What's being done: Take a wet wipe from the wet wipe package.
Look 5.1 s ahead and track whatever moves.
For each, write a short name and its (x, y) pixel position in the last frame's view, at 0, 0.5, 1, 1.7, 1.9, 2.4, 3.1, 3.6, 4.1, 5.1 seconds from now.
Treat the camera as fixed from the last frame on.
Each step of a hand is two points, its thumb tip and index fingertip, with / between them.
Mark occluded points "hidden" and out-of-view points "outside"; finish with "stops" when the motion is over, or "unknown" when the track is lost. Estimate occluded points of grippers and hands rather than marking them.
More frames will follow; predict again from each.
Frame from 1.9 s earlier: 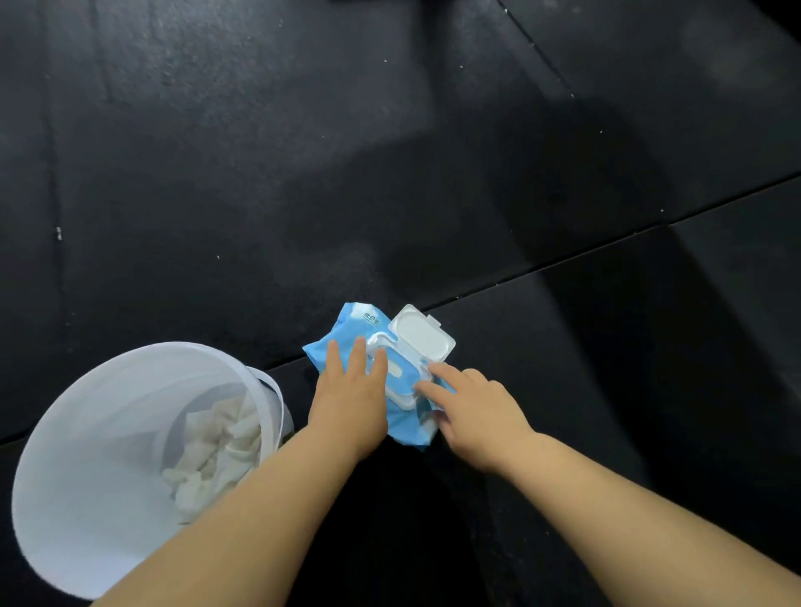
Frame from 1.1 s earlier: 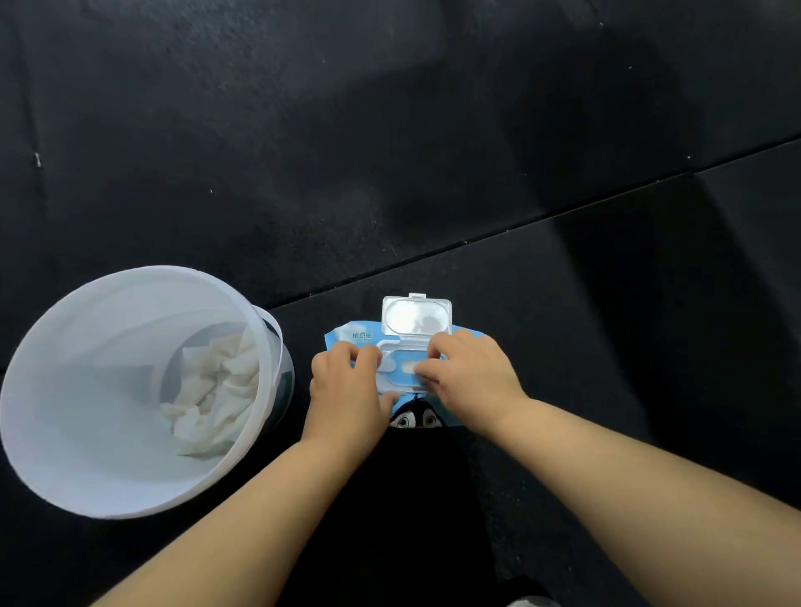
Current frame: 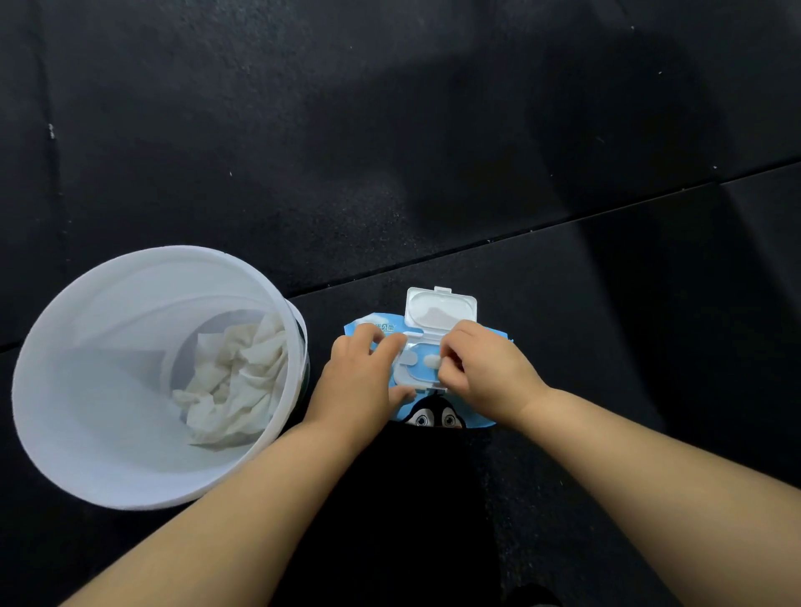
blue wet wipe package: (423, 370) (426, 371) (433, 372) (423, 372) (423, 371) (432, 368) (441, 358) (456, 356) (462, 360) (468, 345)
white wet wipes: hidden (435, 361) (512, 345) (526, 356) (474, 421) (469, 402) (478, 385) (498, 388) (506, 388) (554, 356)
left hand: (419, 384)/(407, 330) (420, 383)/(408, 330) (421, 386)/(405, 337) (420, 382)/(408, 332) (422, 381)/(408, 334) (432, 373)/(410, 331) (436, 371)/(423, 325) (454, 358)/(435, 323) (455, 358)/(436, 324) (432, 362)/(431, 314)
right hand: (438, 352)/(443, 361) (435, 352)/(447, 361) (518, 290)/(522, 291) (477, 402)/(469, 387) (431, 359)/(440, 357) (460, 350)/(457, 356) (475, 328)/(477, 339) (484, 324)/(480, 333) (474, 333)/(472, 297) (546, 312)/(546, 319)

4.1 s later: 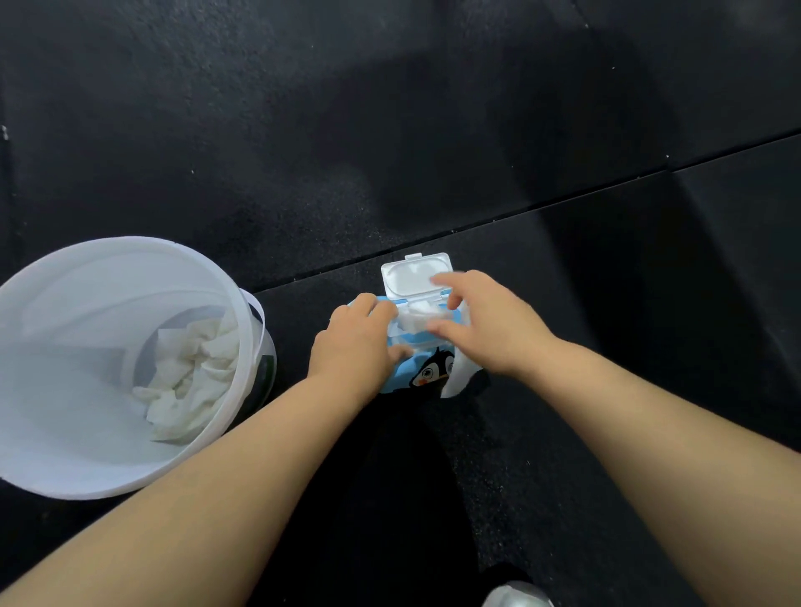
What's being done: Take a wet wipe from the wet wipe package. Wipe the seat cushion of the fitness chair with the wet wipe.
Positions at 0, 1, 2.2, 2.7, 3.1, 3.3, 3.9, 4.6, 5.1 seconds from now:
blue wet wipe package: (418, 343) (422, 327) (361, 338) (361, 338) (361, 338) hidden hidden hidden hidden
white wet wipes: (461, 368) (503, 334) hidden hidden hidden hidden hidden hidden hidden
left hand: (413, 342)/(395, 311) (389, 346)/(388, 300) unknown
right hand: (428, 315)/(427, 282) (495, 293)/(496, 298) unknown

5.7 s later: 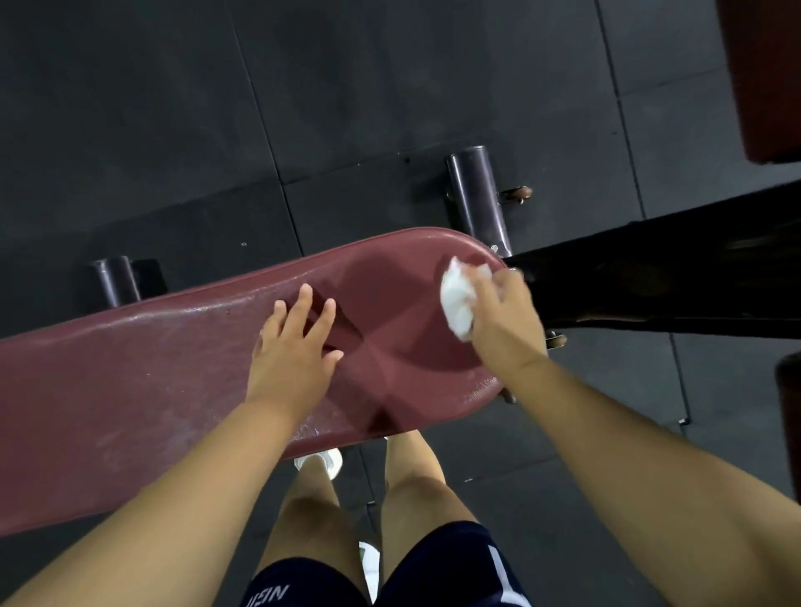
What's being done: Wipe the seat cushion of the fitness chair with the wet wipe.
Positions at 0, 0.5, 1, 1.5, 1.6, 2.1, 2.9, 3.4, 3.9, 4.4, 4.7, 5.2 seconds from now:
white wet wipes: (459, 298) (405, 256) (490, 256) (528, 305) (464, 334) (456, 379) (361, 321) (322, 300) (259, 303) (189, 339) (303, 292) (326, 329)
left hand: (341, 346)/(329, 297) (339, 349)/(327, 300) (339, 352)/(327, 303) (337, 349)/(332, 303) (337, 349)/(332, 302) (288, 401)/(290, 346) (251, 378)/(243, 327) (248, 383)/(239, 334) (197, 382)/(173, 331) (178, 398)/(156, 340) stops
right hand: (444, 299)/(460, 294) (405, 277)/(403, 264) (481, 268)/(485, 248) (524, 315)/(539, 294) (462, 349)/(469, 329) (441, 391)/(459, 375) (382, 324)/(377, 300) (331, 297)/(331, 275) (275, 312)/(261, 290) (214, 358)/(201, 340) (317, 305)/(315, 280) (344, 348)/(341, 312)

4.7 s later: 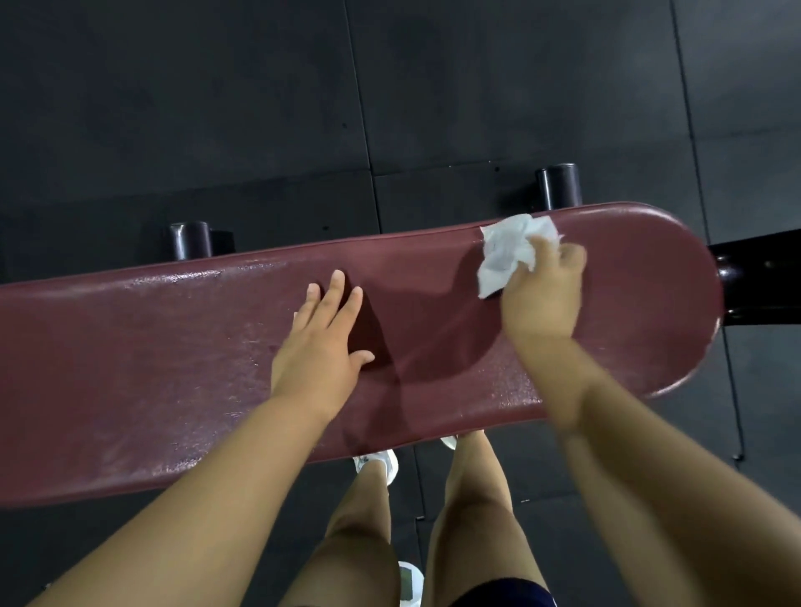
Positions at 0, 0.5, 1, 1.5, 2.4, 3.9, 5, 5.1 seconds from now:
white wet wipes: (511, 250) (531, 291) (467, 302) (485, 342) (403, 398) (463, 240) (404, 226) (350, 236)
left hand: (371, 345)/(357, 279) (370, 346)/(356, 283) (370, 349)/(356, 285) (374, 387)/(363, 330) (330, 417)/(327, 358) (263, 374)/(245, 307) (195, 390)/(166, 311) (195, 389)/(168, 310)
right hand: (530, 264)/(526, 239) (561, 310)/(550, 276) (457, 349)/(459, 316) (493, 371)/(479, 342) (389, 417)/(396, 380) (453, 256)/(465, 226) (390, 240)/(407, 218) (337, 257)/(360, 230)

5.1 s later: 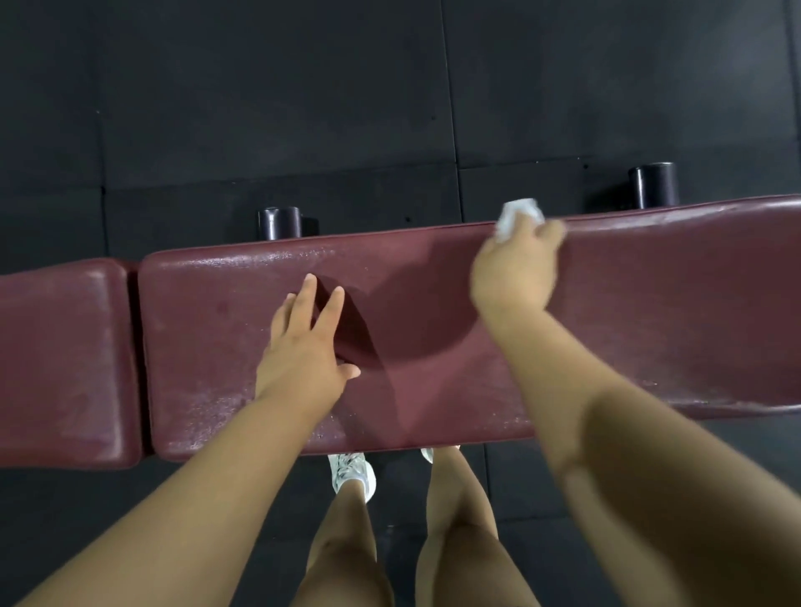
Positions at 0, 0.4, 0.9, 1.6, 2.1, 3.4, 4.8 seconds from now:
white wet wipes: (518, 217) (502, 231) (481, 321) (543, 383) (530, 397) (423, 267) (244, 324)
left hand: (355, 361)/(336, 281) (357, 363)/(335, 284) (331, 405)/(322, 325) (337, 414)/(325, 330) (336, 414)/(323, 330) (264, 430)/(235, 370) (188, 390)/(167, 324)
right hand: (505, 237)/(526, 211) (488, 250)/(486, 217) (475, 352)/(468, 314) (512, 394)/(537, 366) (513, 409)/(524, 381) (416, 290)/(420, 258) (264, 342)/(238, 322)

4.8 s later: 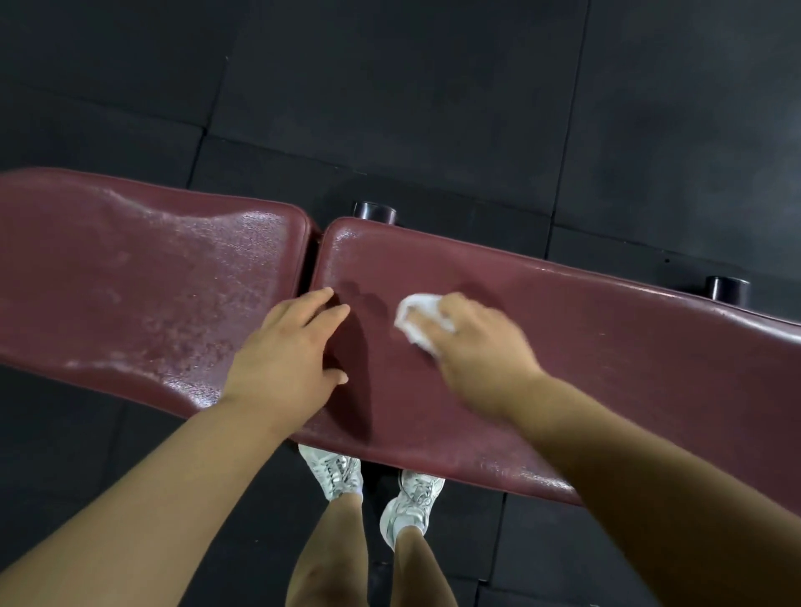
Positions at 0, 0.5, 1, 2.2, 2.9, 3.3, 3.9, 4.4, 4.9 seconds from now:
white wet wipes: (421, 319) (381, 305) (327, 330) (451, 308) (468, 447) (421, 439) (226, 389) (293, 305) (257, 247)
left hand: (346, 370)/(343, 294) (318, 370)/(308, 296) (267, 361)/(254, 295) (271, 414)/(265, 359) (320, 456)/(313, 395) (266, 449)/(289, 400) (82, 405)/(99, 333) (73, 380)/(105, 328) (81, 347)/(79, 276)
right hand: (437, 343)/(413, 315) (396, 331)/(372, 296) (357, 343)/(327, 328) (441, 326)/(448, 288) (464, 475)/(462, 424) (392, 443)/(421, 415) (214, 415)/(220, 361) (288, 313)/(292, 283) (261, 266)/(250, 229)

